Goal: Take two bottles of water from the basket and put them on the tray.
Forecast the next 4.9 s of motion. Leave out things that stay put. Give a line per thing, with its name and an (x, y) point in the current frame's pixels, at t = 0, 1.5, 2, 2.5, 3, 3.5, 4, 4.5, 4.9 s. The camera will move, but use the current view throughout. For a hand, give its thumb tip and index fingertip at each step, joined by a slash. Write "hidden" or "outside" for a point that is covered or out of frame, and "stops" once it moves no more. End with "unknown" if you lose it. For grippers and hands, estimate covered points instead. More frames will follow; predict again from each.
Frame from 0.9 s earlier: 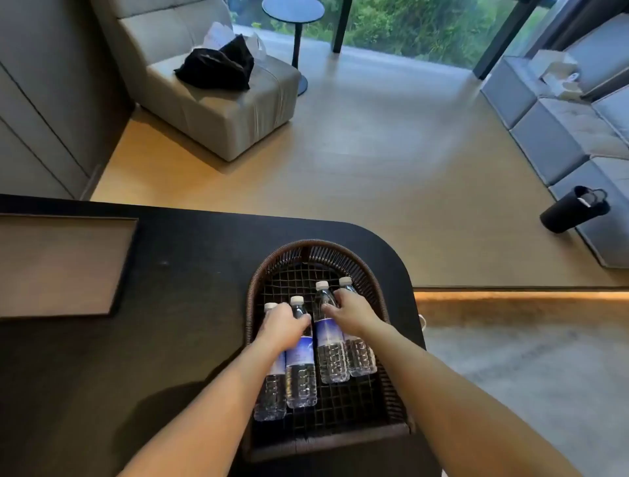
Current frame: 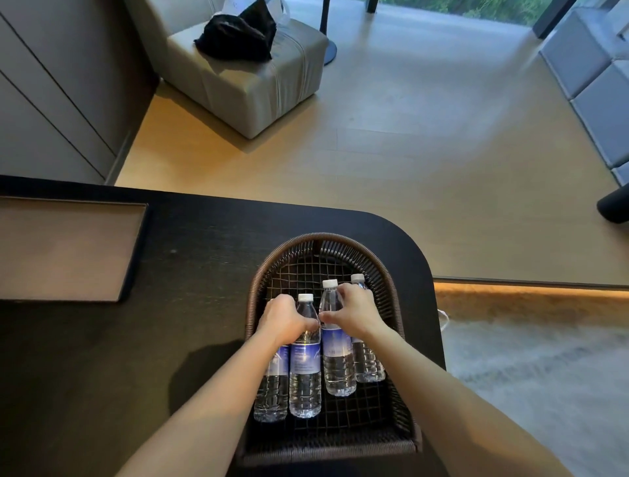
clear water bottle with blue label: (306, 356) (225, 405) outside outside outside outside outside stops
clear water bottle with blue label: (336, 340) (304, 385) (117, 442) (4, 324) (8, 232) (24, 205) (20, 194) (15, 193) (14, 195)
left hand: (318, 324)/(302, 321) (227, 430)/(217, 371) outside outside outside outside outside outside outside
right hand: (318, 316)/(335, 303) (271, 423)/(298, 376) outside/(64, 451) outside outside outside outside outside outside/(6, 181)

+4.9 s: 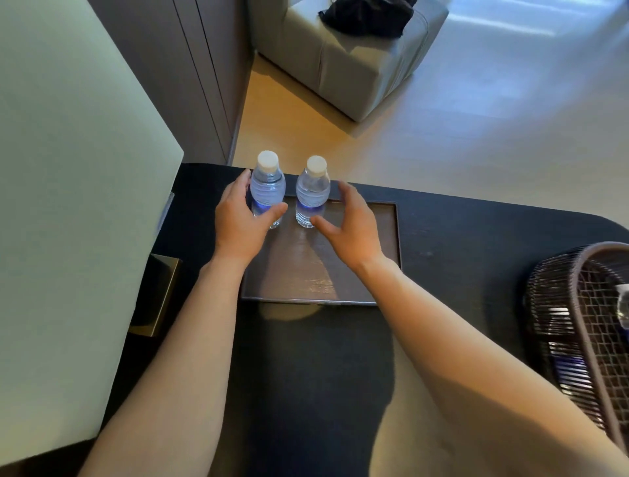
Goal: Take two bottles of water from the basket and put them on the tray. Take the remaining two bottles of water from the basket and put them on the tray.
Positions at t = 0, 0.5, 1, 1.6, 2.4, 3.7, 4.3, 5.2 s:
clear water bottle with blue label: outside outside outside outside (610, 373) outside (435, 429) (263, 245)
clear water bottle with blue label: (624, 310) (624, 310) (624, 310) (624, 310) (600, 335) outside (466, 347) (315, 243)
left hand: (282, 206)/(251, 170) (310, 307)/(285, 291) outside/(535, 434) outside/(607, 365) (606, 348)/(561, 338) outside (436, 396)/(403, 370) (286, 249)/(256, 225)
right hand: (311, 218)/(339, 183) (409, 323)/(424, 299) outside outside (616, 339)/outside outside (489, 395)/(514, 351) (303, 256)/(322, 226)

